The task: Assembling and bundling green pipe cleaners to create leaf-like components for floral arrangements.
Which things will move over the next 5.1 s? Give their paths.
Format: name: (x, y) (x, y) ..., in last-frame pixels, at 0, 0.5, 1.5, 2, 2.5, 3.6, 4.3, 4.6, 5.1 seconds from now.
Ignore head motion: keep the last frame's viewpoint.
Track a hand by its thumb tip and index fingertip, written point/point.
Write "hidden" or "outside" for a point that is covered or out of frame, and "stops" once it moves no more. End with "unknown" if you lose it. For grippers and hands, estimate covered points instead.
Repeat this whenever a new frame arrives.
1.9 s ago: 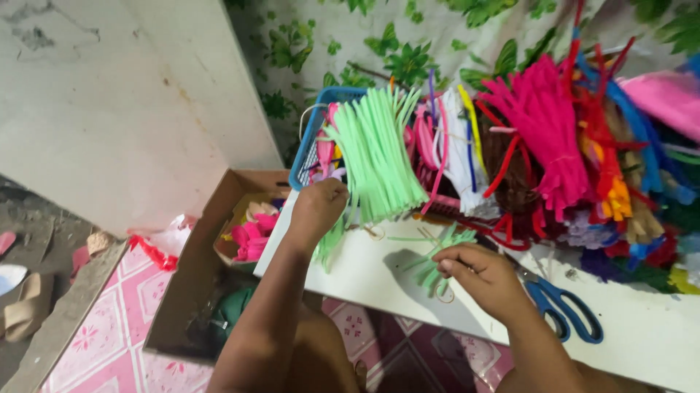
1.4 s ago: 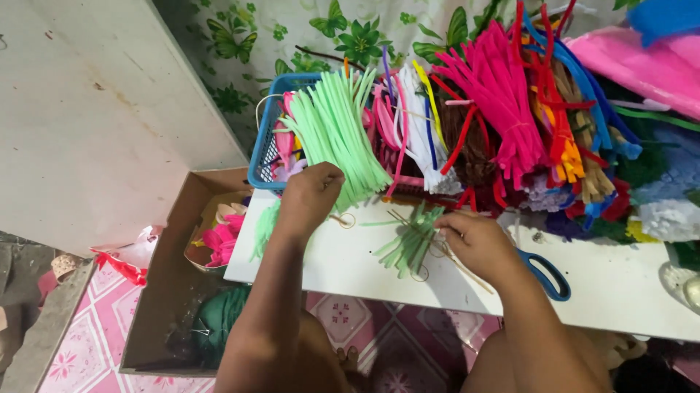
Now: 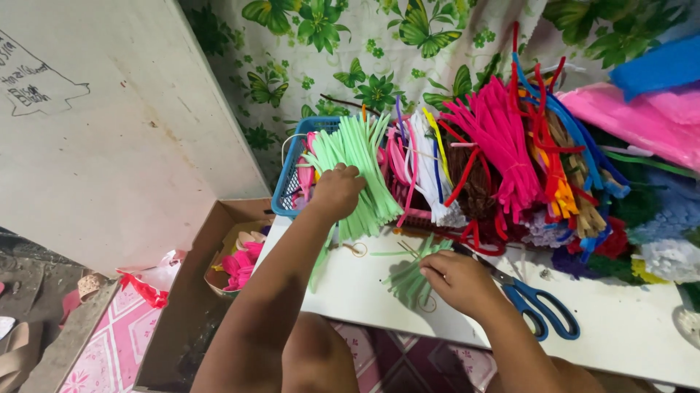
small bunch of folded green pipe cleaners: hidden hidden (412, 206) (398, 213) (387, 225) (370, 245) (390, 257) (370, 238) (367, 242)
left hand: (356, 188)/(358, 187) (369, 173)/(375, 172) (313, 203)/(330, 186) (402, 251)/(395, 252) (410, 264)/(406, 259) (400, 278)/(402, 265) (352, 229)/(353, 228) (354, 228)/(362, 223) (359, 233)/(364, 227)
right hand: (426, 273)/(421, 267) (444, 251)/(439, 234) (505, 242)/(501, 236) (424, 260)/(426, 255) (419, 272)/(417, 271) (412, 281)/(407, 296) (438, 288)/(434, 297) (418, 260)/(414, 255) (418, 254)/(412, 248)

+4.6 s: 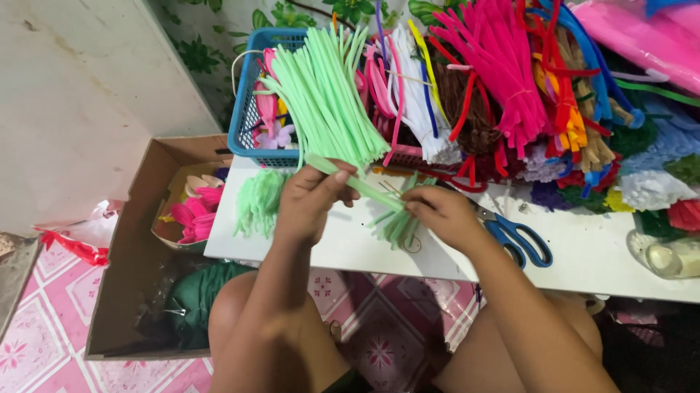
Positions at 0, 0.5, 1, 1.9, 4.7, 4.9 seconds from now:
small bunch of folded green pipe cleaners: (359, 186) (357, 192) (392, 209) (369, 198) (377, 186) (343, 180)
left hand: (342, 176)/(350, 170) (348, 182)/(353, 174) (387, 200)/(389, 191) (354, 182)/(358, 179) (368, 185)/(369, 180) (339, 176)/(338, 177)
right hand: (411, 208)/(406, 201) (408, 199)/(402, 193) (414, 190)/(409, 184) (407, 232)/(403, 222) (399, 315)/(382, 314) (405, 262)/(399, 257)

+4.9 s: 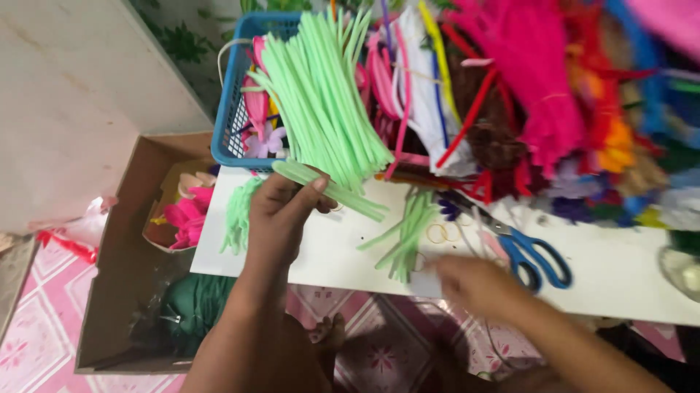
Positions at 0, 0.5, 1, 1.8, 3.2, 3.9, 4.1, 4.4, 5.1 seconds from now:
small bunch of folded green pipe cleaners: (331, 191) (393, 194) (410, 202) (458, 224) (465, 227) (477, 269) (480, 262) (479, 241) (489, 236)
left hand: (324, 185)/(324, 186) (396, 194)/(395, 194) (408, 198)/(410, 189) (444, 217)/(439, 216) (453, 219)/(446, 189) (469, 266)/(459, 272) (467, 261)/(460, 268) (470, 231)/(471, 236) (485, 210)/(482, 213)
right hand: (443, 292)/(434, 285) (415, 221)/(412, 208) (431, 223)/(426, 225) (483, 245)/(474, 241) (496, 250)/(495, 262) (499, 270)/(497, 268) (503, 263)/(500, 258) (491, 240)/(497, 247) (468, 251)/(467, 279)

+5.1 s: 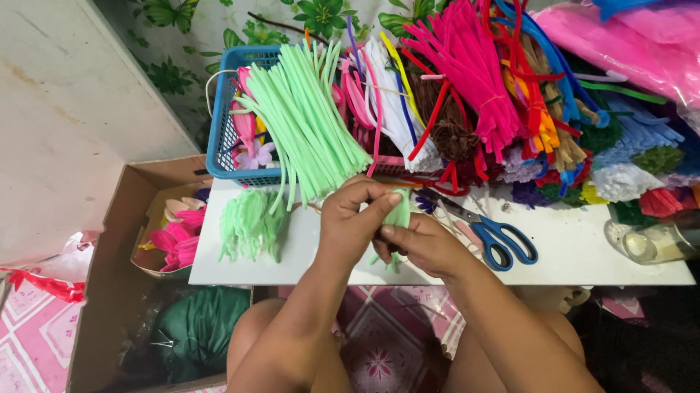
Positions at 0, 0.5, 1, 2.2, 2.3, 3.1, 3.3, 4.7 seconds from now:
small bunch of folded green pipe cleaners: (397, 213) (398, 223) (362, 196) (302, 177) (306, 177) (364, 193) (369, 195) hidden
long light green pipe cleaner: hidden hidden hidden (337, 115) (339, 80) (437, 289) (431, 283) (393, 253)
left hand: (393, 195)/(392, 198) (406, 231)/(405, 237) (364, 202)/(365, 205) (305, 173)/(312, 172) (308, 174)/(315, 174) (371, 199)/(375, 215) (370, 206)/(369, 223) (374, 220)/(370, 222)
right hand: (383, 225)/(384, 247) (431, 219)/(422, 213) (390, 189)/(387, 183) (342, 118)/(327, 107) (363, 90)/(349, 75) (388, 220)/(384, 212) (381, 217)/(379, 201) (413, 185)/(392, 179)

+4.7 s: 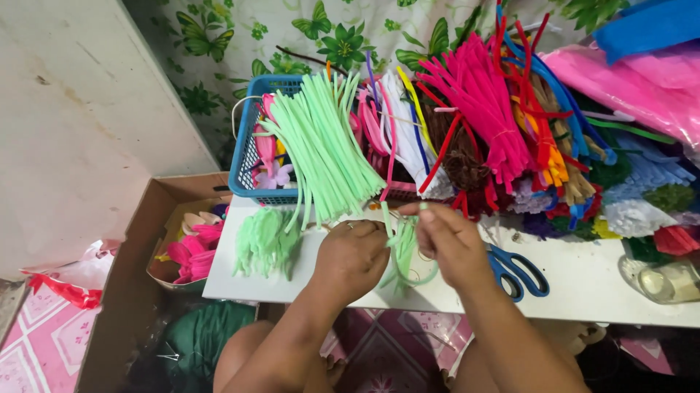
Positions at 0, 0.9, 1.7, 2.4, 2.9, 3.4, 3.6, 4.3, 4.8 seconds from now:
small bunch of folded green pipe cleaners: hidden hidden (415, 314) (412, 320) (408, 312) (405, 319) (422, 292) (412, 269) (406, 254)
long light green pipe cleaner: (407, 279) (419, 277) (439, 296) (443, 301) (432, 286) (448, 312) (450, 282) (443, 267) (402, 236)
left hand: (389, 246)/(384, 248) (407, 270)/(402, 274) (425, 307)/(408, 318) (426, 301)/(422, 312) (425, 297)/(409, 299) (432, 303)/(432, 309) (437, 295)/(433, 296) (440, 283)/(431, 290) (393, 248)/(391, 250)
right hand: (428, 214)/(407, 207) (422, 223)/(410, 227) (446, 296)/(443, 293) (451, 302)/(466, 302) (440, 296)/(446, 289) (457, 306)/(452, 303) (448, 296)/(458, 302) (449, 284)/(460, 286) (469, 233)/(464, 234)

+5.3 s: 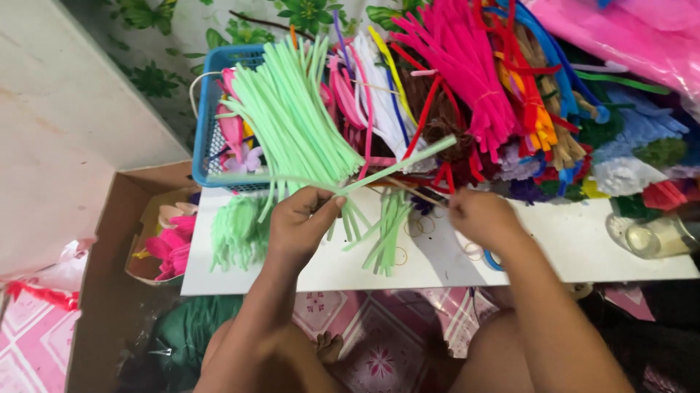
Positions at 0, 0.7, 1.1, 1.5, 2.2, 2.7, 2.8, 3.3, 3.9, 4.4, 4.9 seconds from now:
thin wooden skewer: (421, 195) (378, 214) (355, 219) (357, 221) (388, 238) (378, 226) (387, 236) (375, 221) (365, 210) (359, 216) (373, 224)
small bunch of folded green pipe cleaners: (350, 218) (388, 237) (380, 245) (382, 246) (384, 262) (373, 257) (373, 263) (376, 251) (377, 236) (376, 248) (375, 255)
long light green pipe cleaner: (345, 191) (395, 210) (385, 213) (382, 214) (386, 227) (378, 221) (380, 226) (378, 216) (373, 208) (373, 213) (376, 217)
left hand: (338, 203)/(340, 205) (383, 223)/(379, 222) (377, 225)/(375, 224) (378, 225)/(375, 228) (382, 242)/(375, 237) (369, 225)/(364, 226) (373, 232)/(367, 232) (369, 219)/(365, 223) (362, 211)/(359, 213) (367, 219)/(364, 220) (374, 223)/(372, 226)
right hand: (456, 218)/(455, 212) (443, 224)/(427, 215) (427, 221)/(406, 216) (410, 216)/(404, 205) (414, 217)/(416, 212) (392, 229)/(390, 230) (401, 217)/(402, 216) (397, 234)/(393, 235) (397, 237)/(390, 238) (415, 229)/(411, 228) (420, 216)/(422, 216)

